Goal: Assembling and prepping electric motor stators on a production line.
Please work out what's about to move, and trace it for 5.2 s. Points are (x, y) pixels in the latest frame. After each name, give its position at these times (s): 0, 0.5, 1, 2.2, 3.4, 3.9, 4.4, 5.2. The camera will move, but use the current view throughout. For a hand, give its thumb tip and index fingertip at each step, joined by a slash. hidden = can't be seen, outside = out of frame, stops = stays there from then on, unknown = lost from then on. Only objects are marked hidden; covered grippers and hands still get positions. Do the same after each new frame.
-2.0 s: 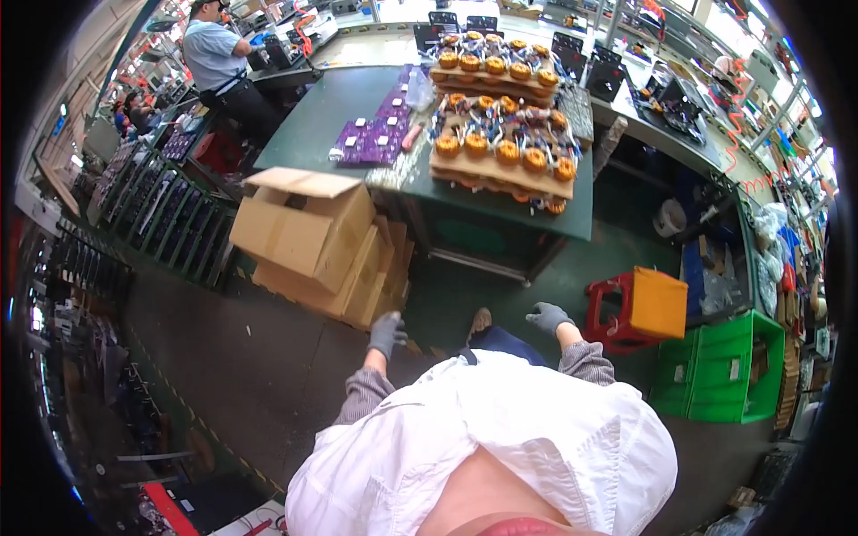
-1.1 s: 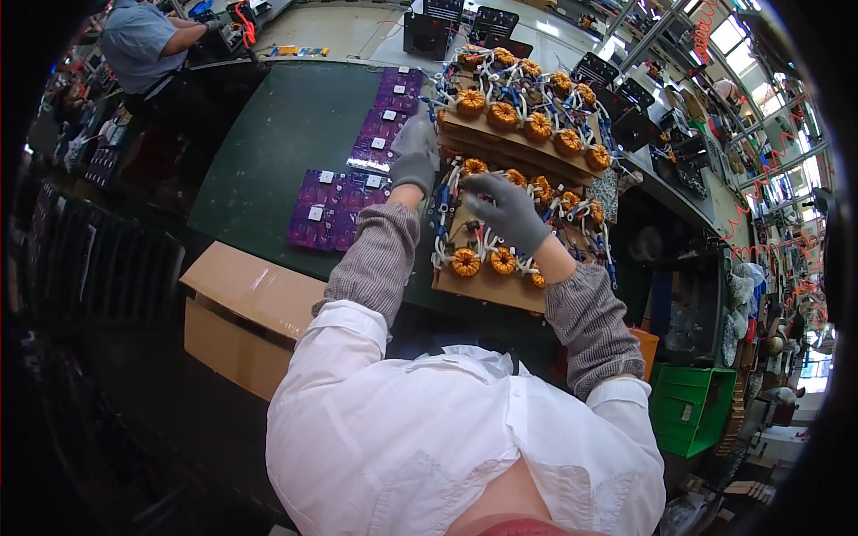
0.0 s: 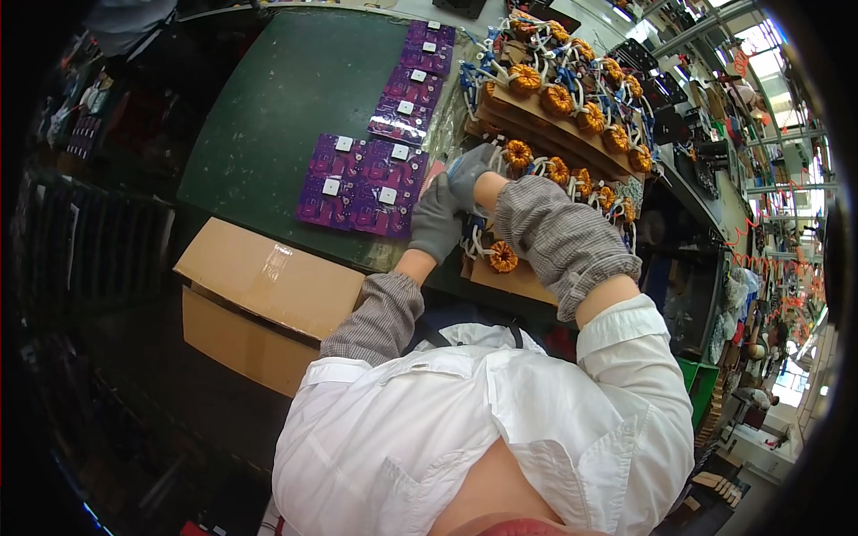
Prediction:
clear plastic bag: (460, 174) (460, 183) (466, 182) (470, 189) stops
bunch of white zip ties: hidden hidden (532, 185) (657, 283) (646, 245) (636, 230) (620, 231) (634, 241)
left hand: (457, 214)/(438, 174) (449, 204)/(433, 169) (459, 180)/(436, 150) (625, 290)/(633, 272) (623, 263)/(613, 244) (621, 262)/(613, 239) (618, 262)/(609, 238) (621, 262)/(615, 255)
right hand: (452, 192)/(464, 185) (483, 182)/(480, 176) (534, 205)/(523, 211) (656, 277)/(647, 273) (635, 254)/(631, 251) (628, 248)/(625, 240) (615, 249)/(613, 242) (627, 246)/(618, 244)

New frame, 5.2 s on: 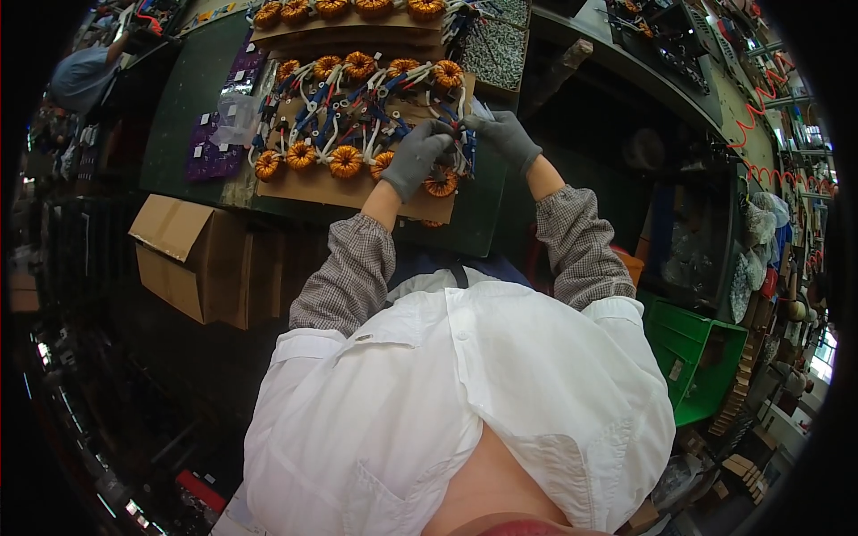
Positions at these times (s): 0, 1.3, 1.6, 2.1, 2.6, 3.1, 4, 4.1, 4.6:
bunch of white zip ties: (483, 113) (497, 109) (475, 129) (468, 134) (460, 129) (476, 115) (461, 118) (448, 117) (448, 122)
left hand: (450, 140)/(452, 136) (446, 132)/(438, 111) (412, 145)/(410, 125) (424, 143)/(415, 123) (431, 151)/(413, 128) (430, 154)/(421, 139) stops
right hand: (465, 120)/(462, 123) (482, 118)/(480, 126) (457, 136)/(451, 135) (446, 141)/(448, 140) (436, 133)/(436, 134) (452, 128)/(453, 122) (442, 136)/(447, 135) (433, 142)/(439, 140) (433, 142)/(442, 142)

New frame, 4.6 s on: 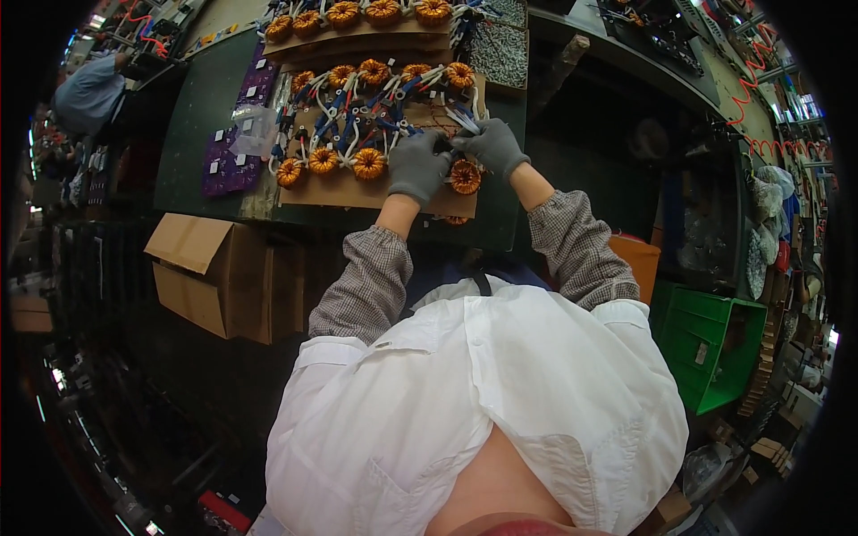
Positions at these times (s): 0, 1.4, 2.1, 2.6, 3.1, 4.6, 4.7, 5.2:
bunch of white zip ties: (465, 122) (477, 117) (475, 116) (459, 130) (442, 133) (432, 108) (432, 108) (445, 101)
left hand: (450, 149)/(440, 133) (444, 144)/(440, 145) (454, 136)/(443, 127) (442, 113)/(449, 113) (354, 116)/(360, 117) (394, 148)/(385, 122) (399, 147)/(389, 120) (407, 149)/(400, 126)
right hand: (453, 141)/(461, 142) (457, 128)/(459, 133) (450, 131)/(454, 128) (453, 147)/(456, 153) (427, 145)/(426, 152) (421, 114)/(424, 120) (422, 114)/(425, 120) (430, 105)/(430, 108)

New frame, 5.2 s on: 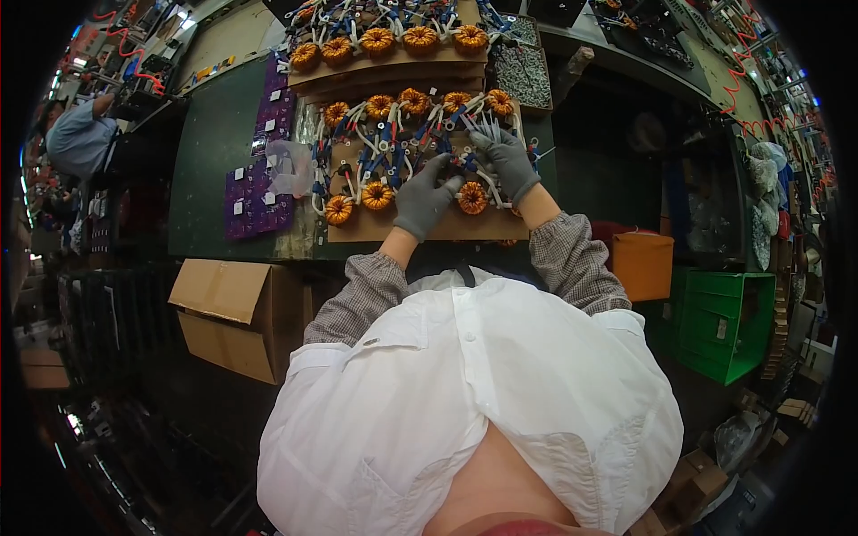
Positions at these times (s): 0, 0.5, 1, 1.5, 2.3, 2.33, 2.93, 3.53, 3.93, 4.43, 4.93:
bunch of white zip ties: (488, 130) (484, 142) (469, 137) (471, 140) (479, 138) (479, 137) (479, 136) (489, 127) (420, 134) (419, 145) (425, 149)
left hand: (457, 179)/(446, 156) (457, 178)/(447, 162) (456, 174)/(447, 158) (448, 175)/(447, 178) (449, 167)/(450, 170) (449, 167)/(449, 170) (452, 163)/(448, 165) (429, 173)/(427, 157) (404, 182)/(407, 150) (404, 180)/(406, 152) (407, 175)/(388, 146)
right hand: (475, 135)/(473, 137) (470, 166)/(472, 165) (459, 161)/(464, 161) (448, 154)/(454, 157) (461, 149)/(460, 153) (461, 149)/(461, 154) (456, 151)/(459, 152) (479, 134)/(478, 141) (418, 141)/(418, 136) (424, 151)/(424, 144) (431, 162)/(432, 151)

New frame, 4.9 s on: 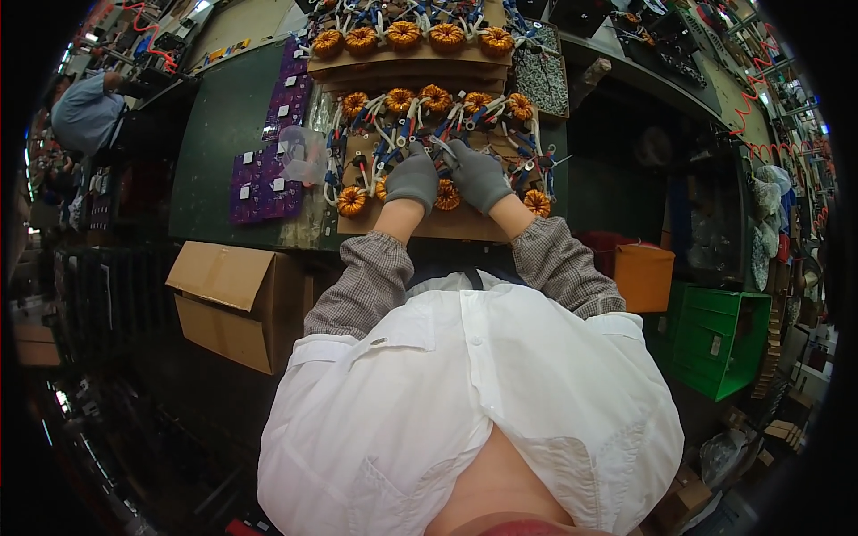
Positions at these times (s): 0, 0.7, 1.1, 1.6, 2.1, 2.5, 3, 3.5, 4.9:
bunch of white zip ties: (444, 147) (447, 141) (435, 133) (464, 155) (441, 149) (433, 147) (439, 150) (441, 147) (451, 141)
left hand: (423, 172)/(406, 141) (425, 165)/(405, 148) (427, 178)/(407, 161) (429, 183)/(419, 165) (433, 179)/(424, 163) (430, 177)/(426, 161) (429, 181)/(422, 165) (429, 181)/(422, 165) (422, 182)/(424, 177)
right hand: (449, 161)/(450, 151) (442, 154)/(443, 148) (432, 142)/(433, 138) (448, 178)/(449, 174) (432, 170)/(436, 165) (425, 166)/(427, 161) (429, 166)/(435, 157) (434, 168)/(438, 164) (431, 159)/(433, 161)

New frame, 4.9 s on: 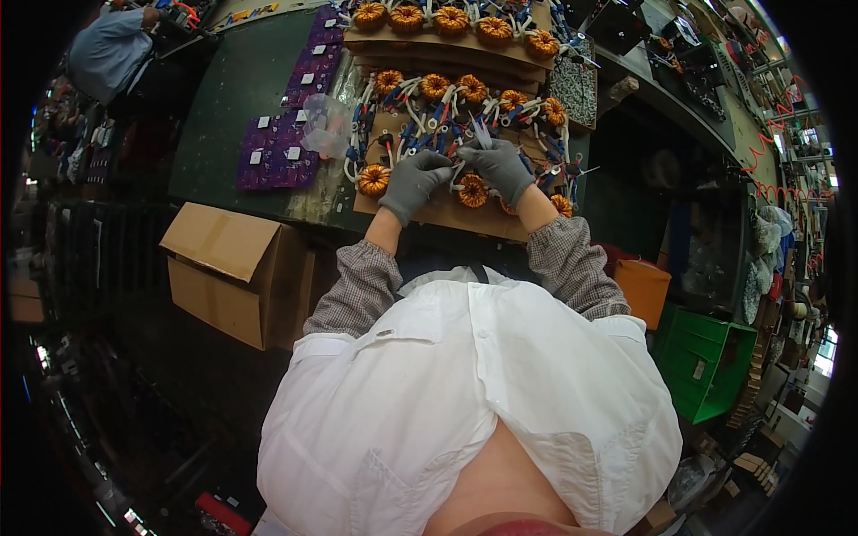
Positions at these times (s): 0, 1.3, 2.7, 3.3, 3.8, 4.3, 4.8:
bunch of white zip ties: (481, 134) (474, 133) (433, 106) (428, 107) (414, 111) (413, 123) (415, 120)
left hand: (448, 170)/(449, 166) (451, 161)/(447, 160) (399, 151)/(385, 137) (404, 149)/(392, 135) (404, 152)/(392, 138) (396, 156)/(385, 154) (397, 152)/(400, 156)
right hand: (460, 149)/(460, 151) (453, 146)/(454, 147) (425, 116)/(421, 121) (418, 124)/(425, 125) (409, 131)/(416, 130) (401, 147)/(410, 139) (401, 135)/(408, 138)

